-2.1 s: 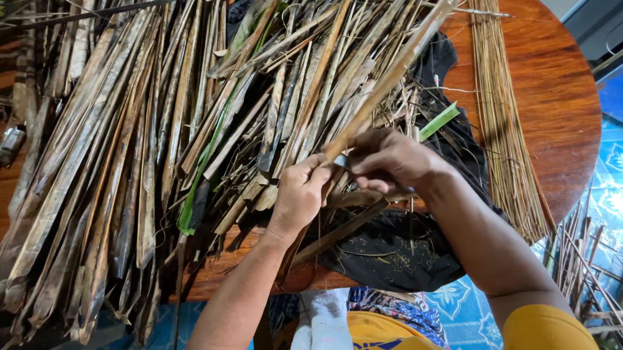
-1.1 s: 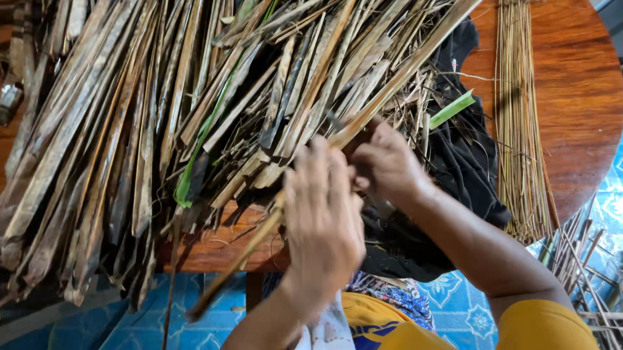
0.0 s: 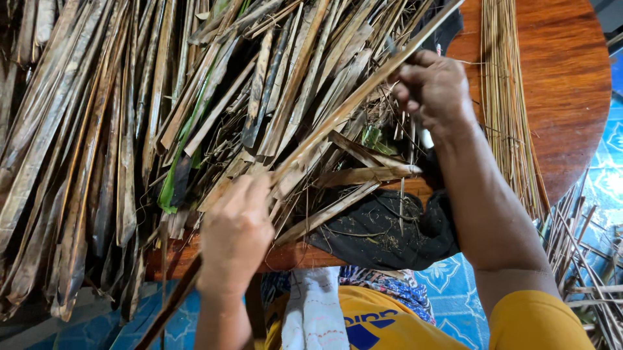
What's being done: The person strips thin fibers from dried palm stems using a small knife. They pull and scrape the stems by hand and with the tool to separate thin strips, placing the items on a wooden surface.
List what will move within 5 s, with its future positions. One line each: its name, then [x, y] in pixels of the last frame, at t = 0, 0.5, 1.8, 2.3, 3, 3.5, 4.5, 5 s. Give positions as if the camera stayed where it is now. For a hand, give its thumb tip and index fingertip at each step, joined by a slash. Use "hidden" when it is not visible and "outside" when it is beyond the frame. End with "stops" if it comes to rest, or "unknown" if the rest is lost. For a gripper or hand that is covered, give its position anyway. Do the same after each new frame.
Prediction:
small knife with black handle: [419, 122] [473, 102] [475, 123] [406, 150] [408, 141] [371, 133] [364, 131] [331, 179]
long dried palm stem: [326, 126] [287, 125] [222, 90] [304, 121] [364, 151] [323, 166] [331, 156] [321, 168]
left hand: [257, 188]/[268, 175] [144, 203]/[147, 188] [217, 115]/[197, 91] [319, 160]/[318, 131] [327, 192]/[323, 183] [281, 167]/[290, 148] [319, 189]/[321, 197] [308, 186]/[321, 188]
right hand: [407, 66]/[397, 64] [479, 47]/[481, 37] [417, 59]/[411, 49] [375, 130]/[351, 91] [394, 76]/[381, 69] [338, 137]/[332, 127] [355, 123]/[337, 121] [331, 176]/[306, 169]

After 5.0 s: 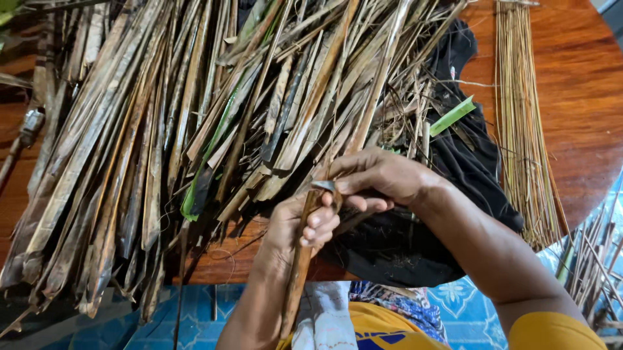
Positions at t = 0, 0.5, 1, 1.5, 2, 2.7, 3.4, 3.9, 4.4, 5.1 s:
small knife with black handle: [341, 191] [392, 146] [338, 190] [342, 186] [377, 155] [339, 183] [426, 117] [342, 172] [333, 175] [394, 145]
long dried palm stem: [331, 180] [354, 168] [309, 184] [311, 184] [317, 195] [310, 184] [320, 197] [304, 185] [308, 190] [301, 214]
left hand: [319, 197]/[331, 199] [323, 210]/[328, 191] [305, 194]/[302, 178] [317, 198]/[310, 194] [316, 206]/[313, 206] [308, 196]/[307, 195] [292, 225]/[306, 227] [298, 210]/[287, 185] [306, 210]/[300, 187] [280, 246]/[280, 229]
right hand: [341, 187]/[317, 180] [372, 122]/[364, 120] [335, 189]/[309, 176] [333, 185]/[314, 174] [359, 143]/[339, 137] [332, 174]/[311, 166] [413, 98]/[393, 79] [341, 169]/[317, 154] [329, 165]/[312, 162] [369, 119]/[357, 114]

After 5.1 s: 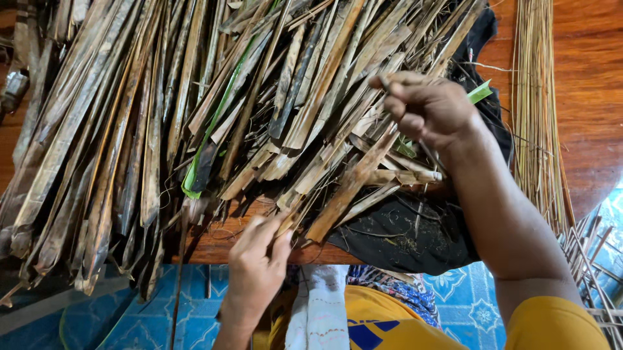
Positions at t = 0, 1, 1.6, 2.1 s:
small knife with black handle: [414, 131] [381, 144] [414, 139] [364, 168]
long dried palm stem: [311, 199] [314, 194] [310, 200] [323, 174]
left hand: [288, 231]/[288, 213] [307, 207]/[317, 205] [283, 229]/[289, 222] [313, 180]/[322, 180]
right hand: [389, 102]/[377, 95] [363, 133]/[340, 125] [391, 105]/[370, 95] [355, 156]/[330, 141]

